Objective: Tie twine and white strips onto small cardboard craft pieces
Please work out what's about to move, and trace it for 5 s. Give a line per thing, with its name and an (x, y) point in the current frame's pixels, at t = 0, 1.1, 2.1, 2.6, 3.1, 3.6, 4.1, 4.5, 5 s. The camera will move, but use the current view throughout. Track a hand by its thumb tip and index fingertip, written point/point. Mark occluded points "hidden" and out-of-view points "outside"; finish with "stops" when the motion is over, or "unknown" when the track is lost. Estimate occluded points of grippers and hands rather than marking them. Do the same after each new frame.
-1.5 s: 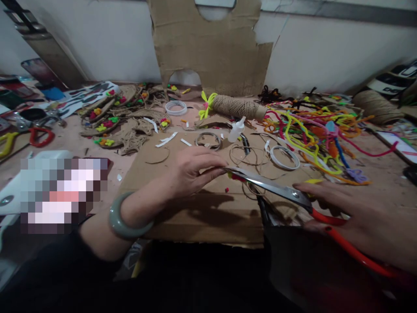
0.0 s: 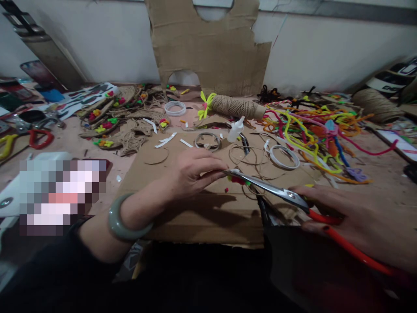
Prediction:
large scissors with red and yellow handles: (311, 210) (311, 210) (325, 176) (319, 171) (312, 165) stops
small cardboard cutout with white strip: (230, 172) (229, 173) (232, 165) (220, 145) (222, 150) (216, 138) (207, 137) (202, 144) (204, 142)
left hand: (226, 174)/(227, 173) (226, 176)/(227, 175) (218, 164)/(222, 165) (203, 150)/(207, 148) (206, 151)/(213, 152) (201, 147)/(209, 143) (215, 156)/(212, 167) (209, 155)/(208, 165) (214, 153)/(208, 164)
right hand: (300, 213)/(289, 198) (298, 210)/(287, 199) (319, 180)/(326, 170) unknown

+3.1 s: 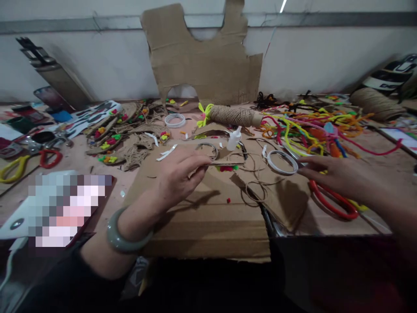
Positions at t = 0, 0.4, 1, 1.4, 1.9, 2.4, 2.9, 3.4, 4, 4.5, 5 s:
small cardboard cutout with white strip: (220, 163) (214, 151) (206, 150) (201, 156) (203, 154) (201, 153) (201, 156) (202, 158) stops
left hand: (204, 165)/(212, 165) (200, 160)/(207, 157) (214, 169)/(213, 179) (208, 167)/(208, 177) (213, 165)/(208, 176) (200, 160)/(200, 163) (198, 165)/(200, 169) (206, 170)/(206, 179) (209, 172)/(206, 181) (211, 173)/(205, 180) (214, 173)/(208, 178)
right hand: (292, 165)/(291, 166) (227, 139)/(223, 164) (225, 145)/(226, 160) (218, 155)/(219, 171) (220, 154)/(219, 172) (228, 143)/(224, 163) (225, 158)/(222, 163) (213, 175)/(211, 177) stops

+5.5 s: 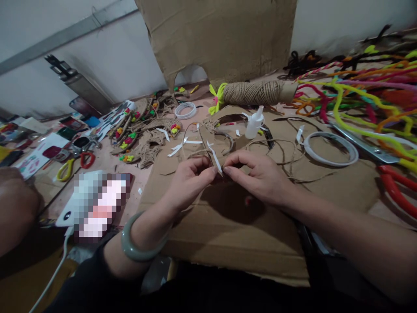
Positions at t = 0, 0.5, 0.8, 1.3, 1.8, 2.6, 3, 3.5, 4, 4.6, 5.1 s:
left hand: (224, 170)/(221, 175) (223, 172)/(219, 180) (223, 174)/(220, 181) (225, 174)/(220, 181) (221, 169)/(218, 174) (220, 169)/(215, 173) (218, 172)/(218, 173) (218, 170)/(216, 172) (216, 169)/(213, 175) (203, 160)/(202, 164) (195, 154)/(192, 157)
right hand: (226, 169)/(224, 174) (228, 174)/(227, 180) (229, 177)/(230, 183) (228, 179)/(231, 182) (230, 159)/(229, 162) (222, 175)/(218, 152) (224, 175)/(218, 153) (225, 174)/(217, 153) (221, 176)/(216, 156) (232, 161)/(224, 147) (232, 157)/(223, 141)

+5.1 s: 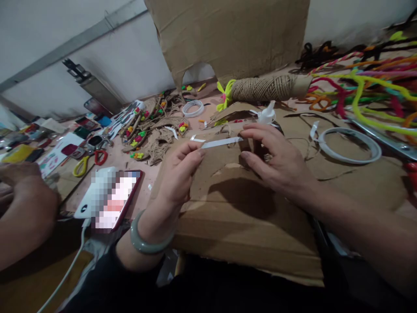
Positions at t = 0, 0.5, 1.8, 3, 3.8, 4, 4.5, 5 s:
small cardboard cutout with white strip: (219, 155) (220, 160) (229, 183) (231, 182) (229, 174) stops
left hand: (205, 150)/(202, 154) (213, 155)/(202, 161) (235, 186)/(229, 182) (234, 184)/(229, 181) (234, 174)/(236, 171) (236, 172)/(237, 173) stops
right hand: (243, 153)/(233, 137) (245, 151)/(235, 144) (234, 170)/(237, 179) (236, 164)/(235, 170) (233, 165)/(225, 164) (234, 160)/(230, 165) stops

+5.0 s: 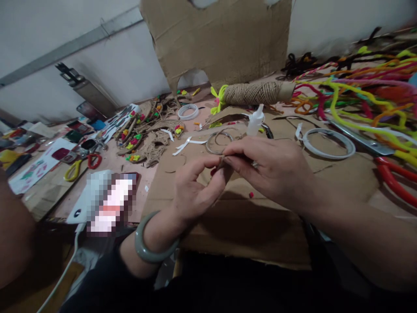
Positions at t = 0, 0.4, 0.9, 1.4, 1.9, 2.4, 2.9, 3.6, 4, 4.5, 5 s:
small cardboard cutout with white strip: (224, 169) (224, 168) (224, 165) (223, 165) (223, 165) (223, 167) (222, 166) (224, 168) (226, 158) stops
left hand: (230, 168)/(230, 171) (230, 167)/(229, 170) (224, 165)/(225, 163) (226, 165)/(227, 163) (223, 164)/(225, 162) (223, 162)/(223, 160) (221, 161)/(221, 159) (224, 162)/(224, 160) (221, 159)/(219, 157) (218, 158)/(217, 156) (219, 160)/(220, 160)
right hand: (228, 156)/(223, 161) (226, 157)/(222, 161) (231, 153)/(223, 158) (230, 156)/(229, 163) (231, 153)/(229, 160) (234, 151)/(233, 158) (232, 149)/(230, 157) (228, 150)/(226, 157) (228, 163)/(211, 156) (232, 167)/(210, 152) (237, 150)/(221, 137)

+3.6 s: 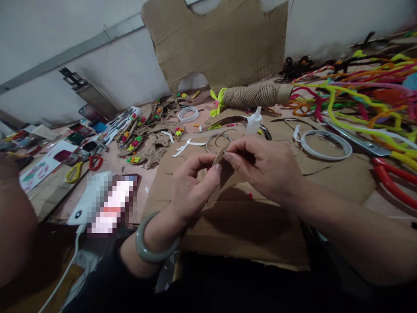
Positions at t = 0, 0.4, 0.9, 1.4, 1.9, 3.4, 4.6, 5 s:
small cardboard cutout with white strip: (223, 169) (224, 159) (224, 159) (224, 161) (224, 164) (223, 170) (222, 171) (222, 167)
right hand: (226, 152)/(225, 158) (226, 164)/(210, 158) (230, 168)/(209, 153) (235, 151)/(219, 138) (227, 157)/(221, 155) (222, 160)/(225, 162) (224, 158)/(225, 160) (226, 158)/(222, 163)

